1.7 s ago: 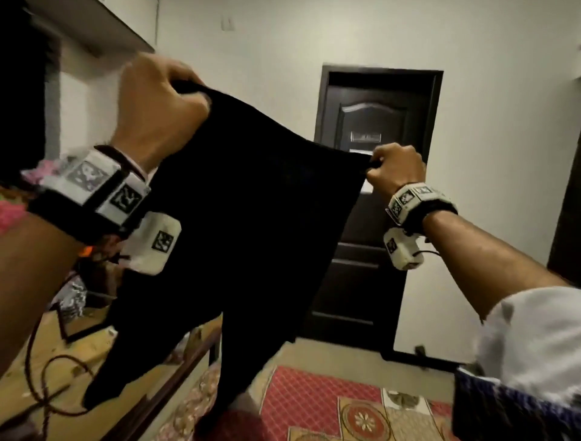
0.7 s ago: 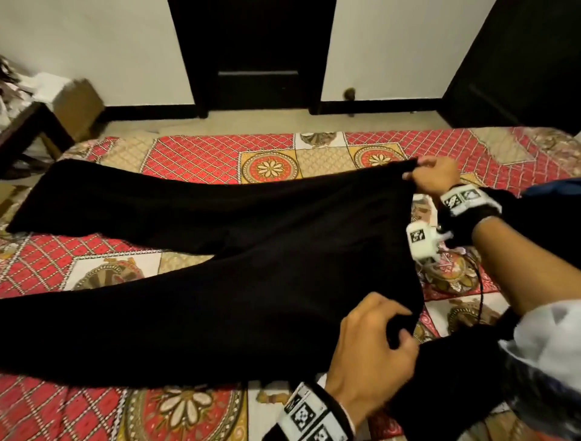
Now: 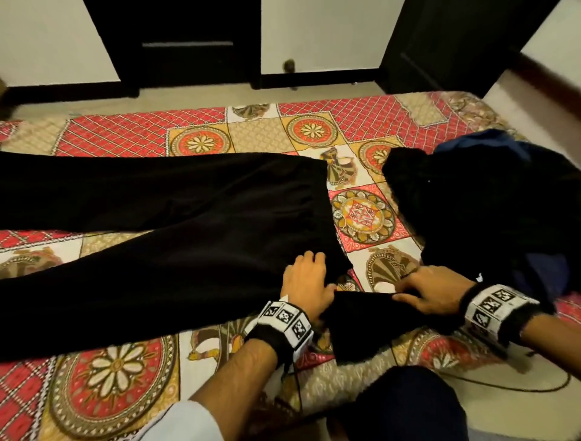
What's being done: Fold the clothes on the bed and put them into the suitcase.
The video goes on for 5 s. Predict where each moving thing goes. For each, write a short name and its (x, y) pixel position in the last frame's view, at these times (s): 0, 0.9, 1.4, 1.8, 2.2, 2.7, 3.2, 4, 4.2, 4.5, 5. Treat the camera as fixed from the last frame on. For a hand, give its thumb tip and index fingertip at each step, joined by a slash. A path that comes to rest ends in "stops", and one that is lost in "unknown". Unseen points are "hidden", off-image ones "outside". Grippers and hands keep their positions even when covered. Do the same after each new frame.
black trousers: (186, 238) (193, 238) (156, 242) (148, 245) (154, 242) (153, 242) (146, 242) (110, 152) (117, 173) (151, 247) (130, 258)
left hand: (333, 283)/(322, 259) (271, 300)/(273, 279) (106, 360)/(112, 318) (109, 338)/(113, 324) (114, 330)/(112, 325) (114, 330)/(111, 321) (62, 285)/(61, 288) unknown
right hand: (392, 299)/(403, 297) (385, 232)/(388, 238) (338, 263)/(353, 267) (373, 213)/(371, 215) (364, 218)/(361, 225) (360, 220)/(359, 226) (356, 221)/(358, 225) (369, 79)/(365, 96) (361, 137)/(364, 152) (369, 251)/(373, 260) (313, 254)/(315, 242)

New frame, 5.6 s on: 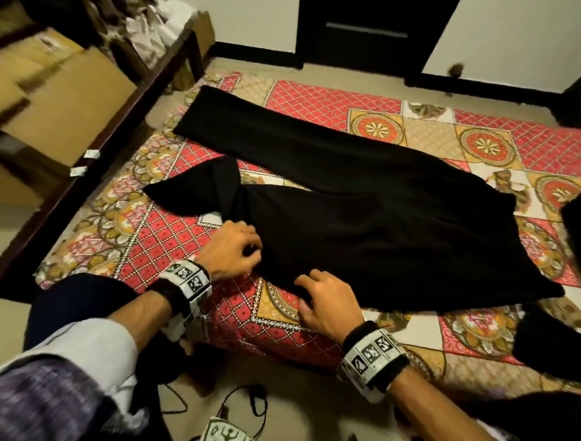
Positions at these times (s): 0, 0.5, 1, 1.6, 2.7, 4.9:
black trousers: (350, 209) (341, 211) (326, 214) (322, 213) (315, 215) (329, 214)
left hand: (261, 254)/(260, 253) (196, 180)/(191, 190) (89, 183)/(91, 191) (123, 187)/(110, 196) (122, 190)/(104, 203) unknown
right hand: (299, 300)/(296, 282) (268, 289)/(265, 279) (268, 294)/(270, 290) (257, 291)/(254, 287) (193, 293)/(194, 271) (324, 299)/(327, 288)

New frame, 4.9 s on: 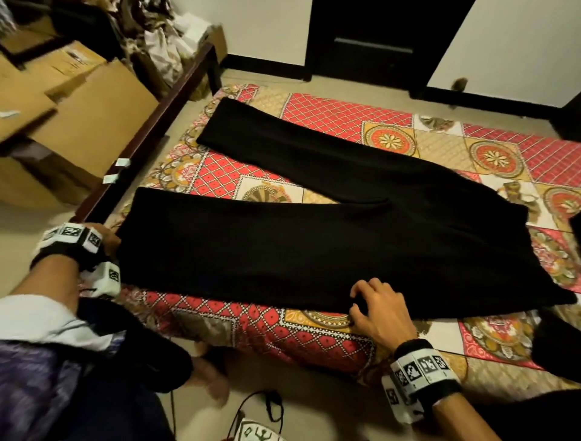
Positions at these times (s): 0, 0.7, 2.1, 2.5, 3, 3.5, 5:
black trousers: (354, 223) (344, 223) (365, 199) (386, 224) (379, 245) (367, 253) (347, 257)
right hand: (350, 304)/(352, 294) (478, 284)/(497, 270) (475, 188)/(477, 186) (526, 211)/(524, 201) (526, 272)/(525, 264) (552, 289)/(541, 284) (348, 321)/(345, 293)

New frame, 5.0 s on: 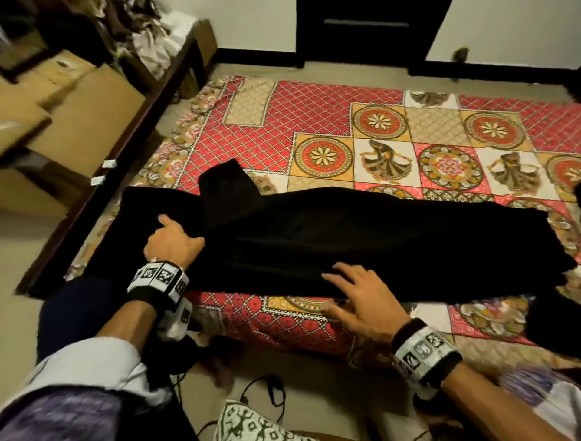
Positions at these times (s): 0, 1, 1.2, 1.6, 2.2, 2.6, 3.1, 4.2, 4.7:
black trousers: (327, 241) (321, 241) (319, 239) (310, 239) (286, 237) (282, 239) (283, 241) (301, 241) (306, 242)
left hand: (202, 240)/(162, 222) (101, 252)/(96, 271) (122, 234)/(115, 249) (97, 256)/(88, 259) (116, 204)/(111, 208) (131, 240)/(121, 231) (108, 251)/(103, 237) (253, 203)/(253, 185) (270, 203)/(281, 193)
right hand: (327, 304)/(327, 277) (323, 302)/(316, 282) (322, 301)/(317, 282) (316, 298)/(315, 284) (250, 296)/(244, 287) (229, 296)/(230, 281) (218, 300)/(216, 287) (283, 308)/(285, 284) (390, 266)/(393, 243)

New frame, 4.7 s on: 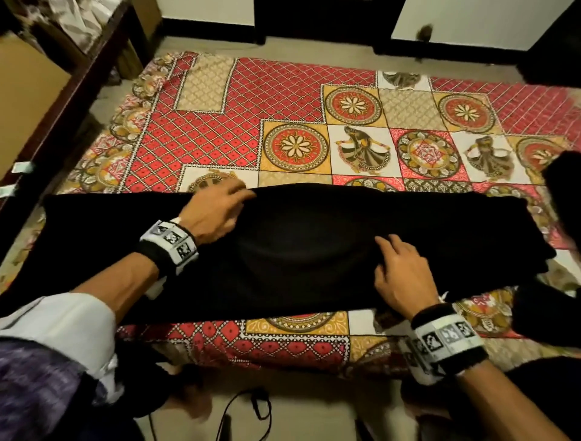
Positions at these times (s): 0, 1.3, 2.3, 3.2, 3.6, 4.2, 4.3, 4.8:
black trousers: (286, 250) (329, 246) (307, 252) (299, 250) (285, 251) (293, 247) (295, 245) (386, 254)
left hand: (240, 208)/(252, 194) (371, 203)/(369, 181) (280, 256)/(265, 230) (93, 246)/(63, 225) (93, 225)/(62, 211) (60, 241)/(33, 243) (62, 215)/(46, 216) (476, 285)/(477, 250)
right hand: (380, 270)/(380, 244) (490, 274)/(505, 282) (466, 263)/(489, 230) (286, 287)/(291, 248) (203, 357)/(203, 310) (190, 342)/(204, 286) (220, 310)/(232, 267) (439, 228)/(432, 237)

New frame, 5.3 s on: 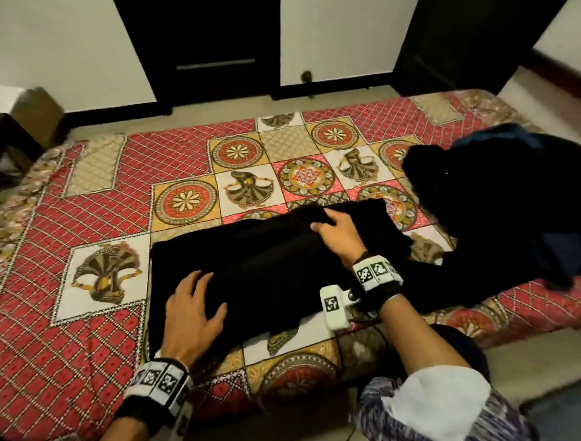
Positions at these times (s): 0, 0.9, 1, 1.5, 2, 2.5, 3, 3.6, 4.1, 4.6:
black trousers: (277, 273) (294, 260) (292, 257) (293, 263) (288, 263) (287, 262) (279, 259) (374, 281) hidden outside
left hand: (226, 304)/(212, 278) (246, 306)/(232, 278) (246, 306)/(232, 276) (241, 261)/(220, 234) (214, 295)/(198, 292) (209, 283)/(204, 287) (187, 260)/(187, 262) (151, 189)/(157, 186) outside outside
right hand: (311, 226)/(310, 217) (381, 224)/(394, 215) (376, 217)/(390, 205) (346, 234)/(363, 210) (372, 229)/(386, 233) (367, 233)/(383, 234) (370, 223)/(376, 224) outside unknown

